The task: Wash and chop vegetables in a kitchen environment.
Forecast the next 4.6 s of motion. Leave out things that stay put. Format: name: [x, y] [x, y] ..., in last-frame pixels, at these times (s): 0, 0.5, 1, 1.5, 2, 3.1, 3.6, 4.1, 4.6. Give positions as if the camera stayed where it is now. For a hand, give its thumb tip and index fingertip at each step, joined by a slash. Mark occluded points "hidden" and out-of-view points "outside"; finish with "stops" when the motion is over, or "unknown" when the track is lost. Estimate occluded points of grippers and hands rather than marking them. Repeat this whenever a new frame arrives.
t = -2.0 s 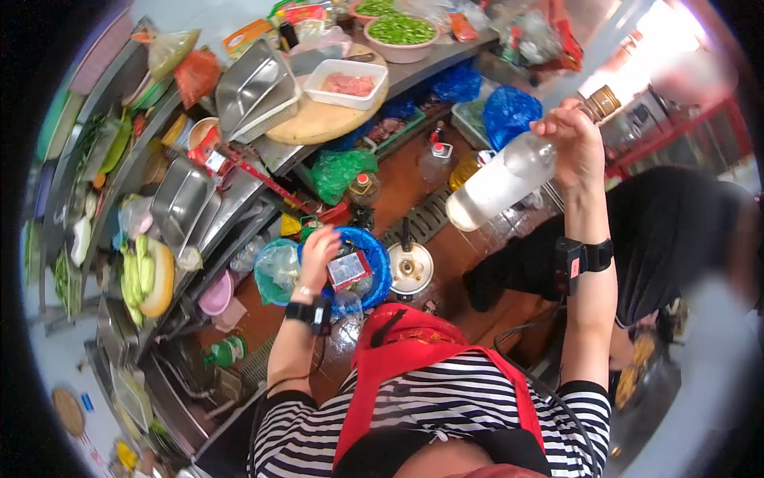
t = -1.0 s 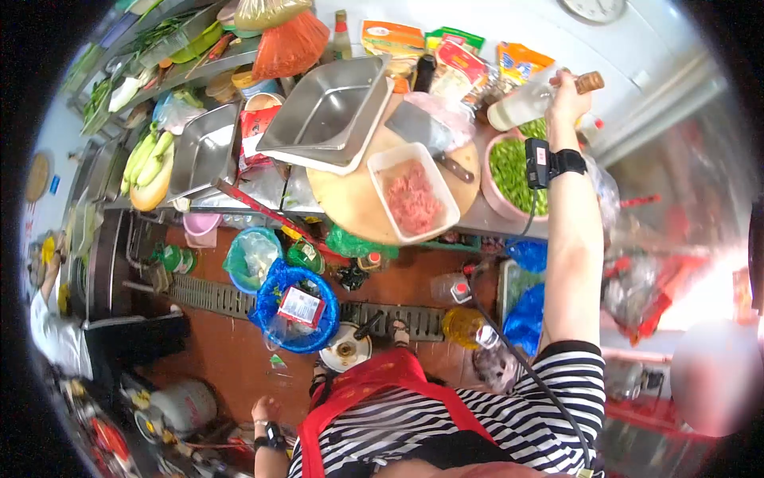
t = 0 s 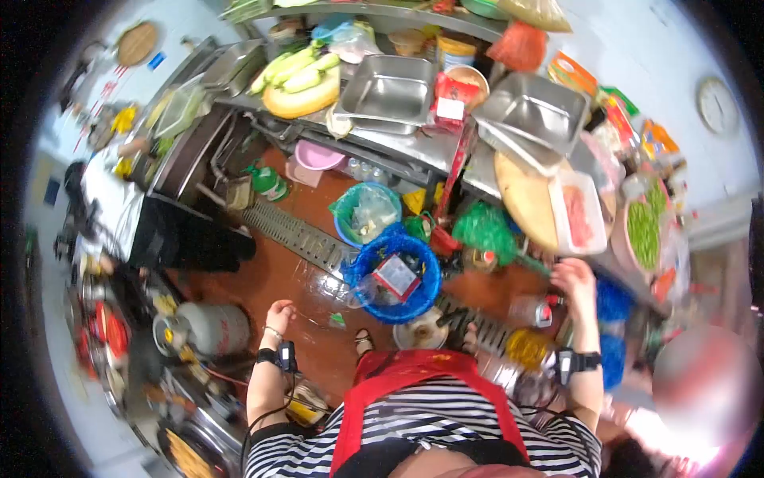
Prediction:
kitchen cleaver: hidden [371, 93] [371, 93] [371, 93] [372, 99] [328, 124] [331, 124] [340, 125] [327, 119]
left hand: [290, 310]/[290, 304] [245, 338]/[247, 339] [214, 283]/[218, 281] [212, 153]/[214, 150] [284, 80]/[288, 71] [293, 92]/[303, 77] [293, 92]/[302, 76] [300, 69]/[301, 69] [292, 79]/[285, 94]
right hand: [565, 264]/[566, 256] [358, 331]/[360, 323] [300, 259]/[301, 258] [289, 117]/[295, 117] [328, 82]/[338, 74] [288, 101]/[298, 99] [295, 108]/[303, 108] [299, 106]/[308, 107] [289, 102]/[300, 100]

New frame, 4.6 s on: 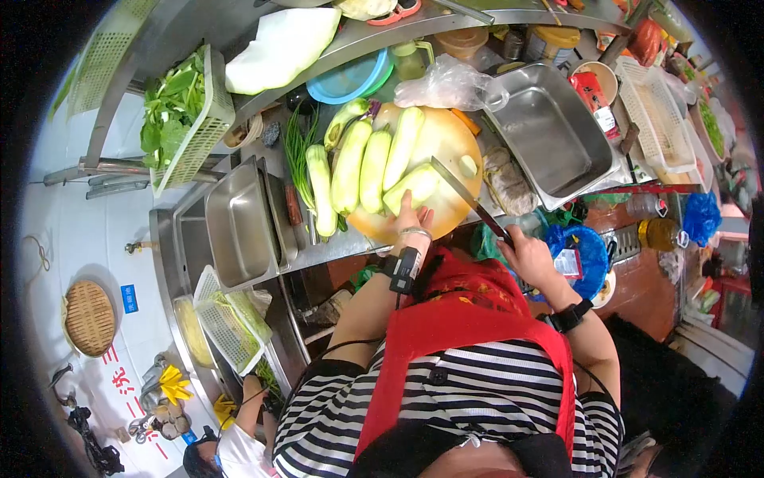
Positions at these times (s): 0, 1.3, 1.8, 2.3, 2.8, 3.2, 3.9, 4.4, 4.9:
kitchen cleaver: [468, 198] [555, 218] [571, 229] [516, 224] [496, 223] [473, 249] [461, 188] [481, 186] [473, 208]
short peeled zucchini: [412, 189] [419, 131] stops
long peeled zucchini: [402, 146] [402, 146] [402, 146] [402, 146] [406, 131] [417, 123] [389, 206] [403, 206] [409, 210]
left hand: [408, 191]/[396, 210] [474, 175]/[472, 148] [510, 208]/[507, 183] [396, 180]/[395, 159] [405, 159]/[396, 122] [408, 153]/[396, 123] [391, 228]/[368, 197] [401, 194]/[407, 193] [410, 196]/[417, 198]
right hand: [502, 245]/[511, 230] [563, 282]/[574, 273] [569, 289]/[579, 280] [536, 273]/[544, 262] [522, 271]/[533, 261] [512, 286]/[516, 269] [493, 211]/[497, 196] [510, 225]/[519, 216] [500, 248]/[511, 239]

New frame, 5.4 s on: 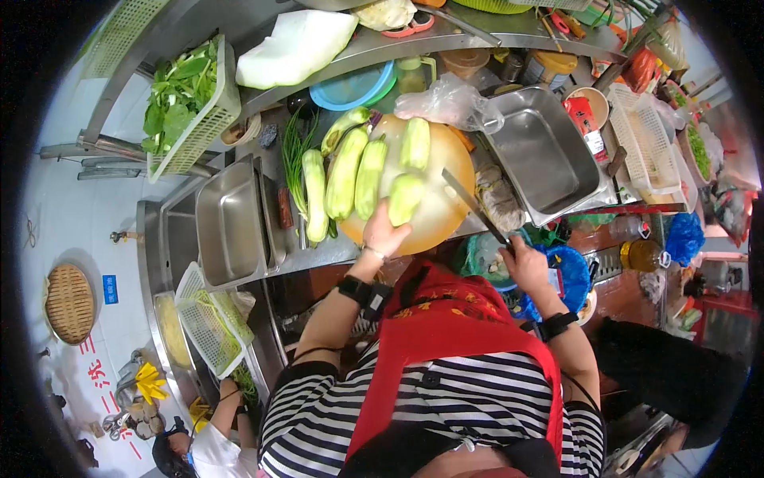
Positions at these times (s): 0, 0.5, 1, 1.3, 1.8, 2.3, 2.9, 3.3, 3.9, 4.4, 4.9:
kitchen cleaver: [476, 208] [456, 216] [494, 243] [516, 267] [551, 292] [496, 244] [419, 227] [433, 219] [438, 210] [433, 215] [444, 203]
long peeled zucchini: [405, 198] [423, 209] [402, 191] [405, 212] [405, 212] [398, 213] [406, 205] [449, 163] stops
cut zucchini section: hidden hidden hidden hidden hidden hidden hidden [400, 223] [410, 212] stops
left hand: [407, 225]/[390, 202] [412, 234]/[401, 208] [413, 221]/[413, 192] [455, 206]/[461, 195] [515, 257]/[520, 252] [392, 246]/[377, 228] [397, 239]/[380, 227] [399, 219]/[384, 210] [400, 214]/[392, 207] [401, 213]/[392, 206] [403, 222]/[404, 208]
right hand: [502, 250]/[512, 242] [484, 256]/[496, 249] [529, 279]/[534, 268] [550, 307]/[555, 293] [576, 329]/[583, 322] [529, 285]/[535, 273] [460, 257]/[467, 247] [472, 243]/[479, 234] [477, 242]/[486, 231] [471, 247]/[482, 238] [478, 238]/[488, 229]

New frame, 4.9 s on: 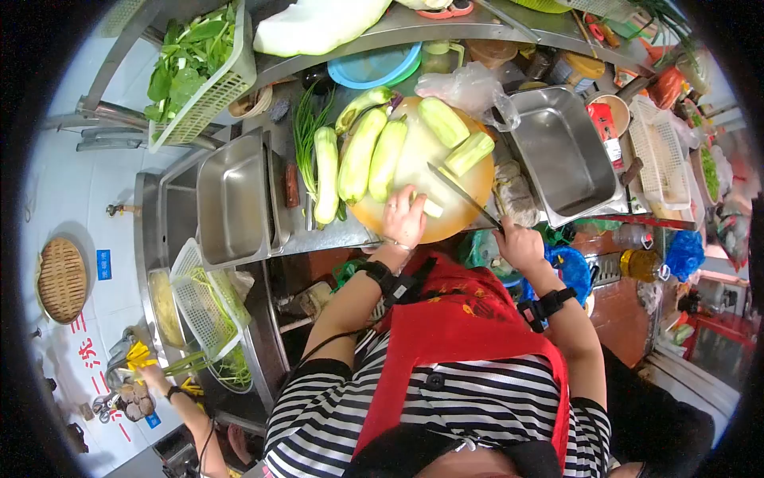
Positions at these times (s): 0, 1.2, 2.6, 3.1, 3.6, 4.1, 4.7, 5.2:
kitchen cleaver: [463, 195] [460, 214] [441, 213] [446, 214] [454, 244] [454, 209] [444, 209] [442, 213]
cut zucchini section: [426, 206] [433, 201] [423, 209] [426, 209] [426, 209] [423, 178] [429, 207] [427, 207]
left hand: [421, 210]/[423, 196] [422, 202]/[416, 193] [420, 224]/[420, 220] [410, 208]/[409, 204] [436, 191]/[443, 185] [413, 184]/[414, 169] [422, 214]/[421, 210] [424, 210]/[420, 210]
right hand: [496, 234]/[506, 226] [497, 255]/[509, 246] [473, 252]/[485, 244] [481, 255]/[491, 247] [487, 272]/[492, 261] [489, 252]/[499, 240] [478, 248]/[487, 237] [477, 250]/[487, 241]

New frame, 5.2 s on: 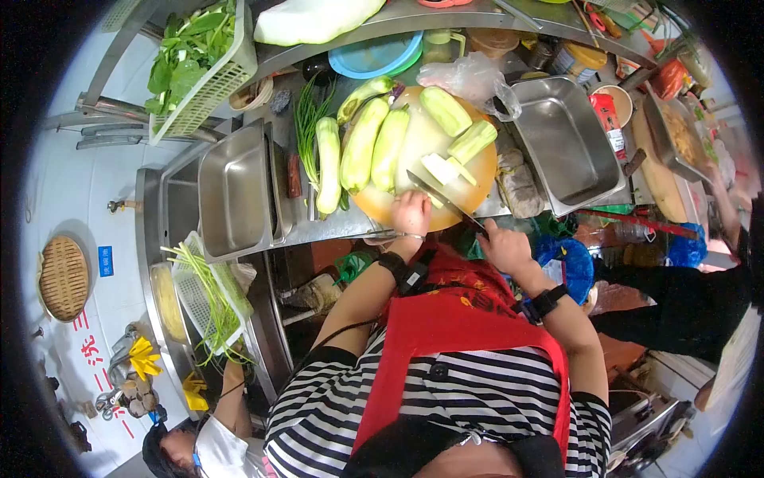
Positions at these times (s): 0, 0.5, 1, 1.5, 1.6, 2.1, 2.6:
kitchen cleaver: [445, 201] [459, 228] [461, 198] [457, 195] [456, 195] [448, 198] [448, 195]
cut zucchini section: [430, 196] [431, 181] [433, 162] [428, 193] stops
left hand: [427, 199]/[423, 198] [459, 169]/[464, 167] [431, 170]/[433, 160] [423, 202]/[426, 191] [422, 201]/[423, 192] [420, 203]/[418, 200] [412, 206]/[411, 203]
right hand: [481, 238]/[491, 229] [490, 253]/[497, 242] [492, 236]/[504, 227] [490, 236]/[500, 224] [489, 236]/[499, 224] stops

